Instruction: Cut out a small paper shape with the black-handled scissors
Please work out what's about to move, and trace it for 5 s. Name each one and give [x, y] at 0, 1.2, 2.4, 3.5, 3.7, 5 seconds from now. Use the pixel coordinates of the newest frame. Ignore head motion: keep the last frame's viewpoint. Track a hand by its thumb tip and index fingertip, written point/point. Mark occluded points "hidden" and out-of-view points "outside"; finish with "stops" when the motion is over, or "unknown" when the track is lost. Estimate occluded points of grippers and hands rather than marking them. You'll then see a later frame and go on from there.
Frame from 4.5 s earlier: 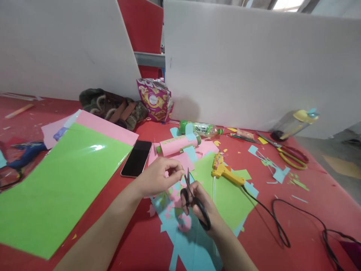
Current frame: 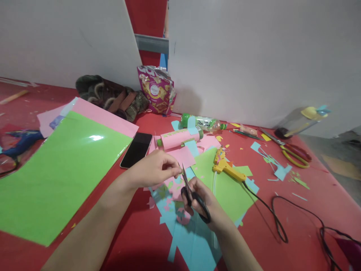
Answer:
black-handled scissors: [190, 193] [201, 182] [205, 179] [192, 190] stops
small green paper shape: [182, 172] [188, 191] [190, 175] [187, 169] stops
left hand: [181, 171]/[172, 179] [183, 192]/[181, 203] [187, 173]/[184, 181] [185, 168]/[182, 176] [184, 168]/[182, 176] [182, 169]/[178, 176]
right hand: [195, 202]/[193, 194] [186, 193]/[202, 182] [194, 182]/[207, 178] [199, 203]/[191, 186] [198, 203]/[191, 186] [193, 199]/[192, 187]

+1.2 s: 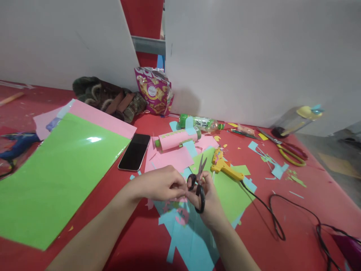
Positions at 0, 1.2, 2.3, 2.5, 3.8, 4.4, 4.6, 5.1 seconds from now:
black-handled scissors: [199, 181] [202, 178] [189, 189] [189, 190] [188, 190] [190, 188] [191, 188] [207, 179]
small green paper shape: [186, 191] [188, 175] [185, 169] [185, 169] [184, 169] [186, 169] [188, 168] [191, 173]
left hand: [181, 192]/[179, 203] [185, 173]/[182, 181] [182, 168]/[180, 176] [182, 169]/[179, 176] [180, 169]/[176, 176] [184, 170]/[181, 177] [185, 169]/[183, 177] [189, 175]/[187, 183]
right hand: [184, 193]/[199, 182] [192, 182]/[204, 178] [196, 202]/[188, 186] [195, 202]/[189, 186] [191, 199]/[190, 187] [195, 199]/[190, 187] [196, 197]/[190, 186] [196, 180]/[207, 178]

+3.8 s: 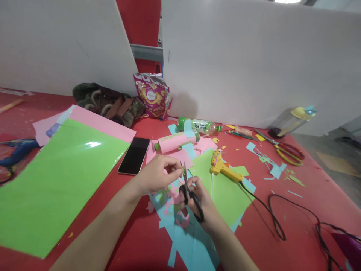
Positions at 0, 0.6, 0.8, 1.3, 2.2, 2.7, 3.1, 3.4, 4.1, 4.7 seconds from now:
black-handled scissors: [188, 191] [190, 190] [190, 189] [206, 180] [201, 183] [200, 182] [190, 186] [186, 191] stops
small green paper shape: [183, 171] [185, 171] [187, 170] [190, 174] [189, 185] [186, 185] [177, 162] [178, 166] [182, 172] [184, 173]
left hand: [179, 171]/[175, 178] [183, 172]/[180, 179] [185, 171]/[182, 179] [188, 177]/[186, 185] [184, 185]/[183, 192] [183, 183]/[179, 190] [176, 161]/[173, 168] [178, 163]/[174, 172] [181, 170]/[178, 179] [182, 172]/[180, 181]
right hand: [190, 200]/[189, 189] [194, 201]/[189, 189] [195, 198]/[190, 188] [196, 181]/[206, 179] [187, 188]/[203, 181] [187, 186]/[201, 181] [186, 191]/[191, 189] [184, 199]/[188, 194] stops

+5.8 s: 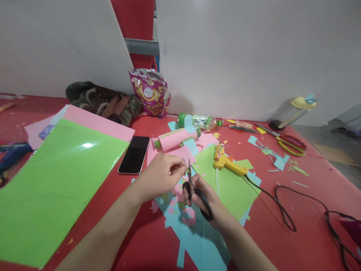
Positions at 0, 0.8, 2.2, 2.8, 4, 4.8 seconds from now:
black-handled scissors: [193, 187] [196, 185] [199, 187] [198, 186] [203, 178] [205, 179]
small green paper shape: [188, 169] [192, 169] [196, 168] [196, 168] [192, 164] [194, 180]
left hand: [184, 167]/[180, 177] [188, 167]/[186, 178] [193, 169]/[193, 179] [192, 168]/[192, 179] [188, 163]/[186, 170] [193, 181]/[190, 186]
right hand: [192, 195]/[194, 191] [198, 192]/[196, 189] [197, 190]/[198, 188] [195, 191]/[198, 189] [195, 178]/[203, 179] [196, 181]/[209, 177]

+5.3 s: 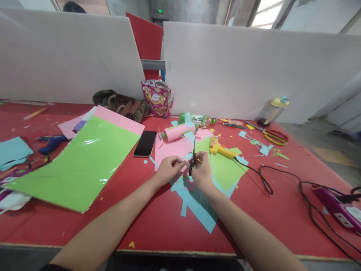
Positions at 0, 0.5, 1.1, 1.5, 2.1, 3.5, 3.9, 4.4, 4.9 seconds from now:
black-handled scissors: [193, 160] [196, 165] [193, 167] [196, 165] [202, 161] [199, 162] [201, 161] [201, 161] [197, 165]
small green paper shape: [187, 162] [182, 167] [184, 175] hidden hidden hidden hidden hidden hidden
small pink paper scrap: [185, 169] [185, 169] [185, 169] [185, 169] [185, 169] [189, 165] stops
left hand: [185, 163]/[182, 167] [182, 168]/[178, 171] [186, 173]/[181, 178] [180, 175]/[175, 180] [180, 169]/[179, 171] [186, 166]/[187, 168] [185, 165]/[186, 163] [188, 164]/[186, 161] [191, 168]/[192, 168]
right hand: [188, 164]/[196, 158] [191, 170]/[198, 163] [188, 173]/[196, 165] [190, 170]/[198, 163] [196, 165]/[205, 159] [193, 164]/[202, 159] [196, 164]/[203, 159] [196, 164]/[205, 160] [195, 171]/[200, 162]

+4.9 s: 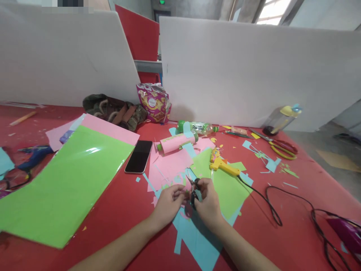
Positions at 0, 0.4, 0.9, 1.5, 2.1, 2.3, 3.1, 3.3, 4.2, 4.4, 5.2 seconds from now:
black-handled scissors: [194, 189] [193, 190] [192, 191] [200, 187] [202, 186] [203, 186] [198, 192] stops
small green paper shape: hidden [183, 191] [183, 192] [183, 185] hidden hidden [190, 166] stops
small pink paper scrap: [189, 186] [189, 188] [189, 188] [191, 188] [194, 189] [194, 190] [189, 170] [191, 173] [197, 168] stops
left hand: [187, 193]/[188, 191] [186, 194]/[190, 190] [187, 195]/[189, 191] [186, 190]/[185, 181] [190, 192]/[188, 198] [190, 191]/[187, 198] [191, 160]/[188, 167] [193, 165]/[189, 171] [195, 167]/[190, 175] [195, 167]/[191, 176] [193, 166]/[188, 173]
right hand: [192, 195]/[197, 186] [193, 197]/[196, 186] [193, 200]/[195, 188] [186, 192]/[203, 184] [189, 190]/[206, 183] [191, 190]/[206, 184] [196, 194]/[196, 190] stops

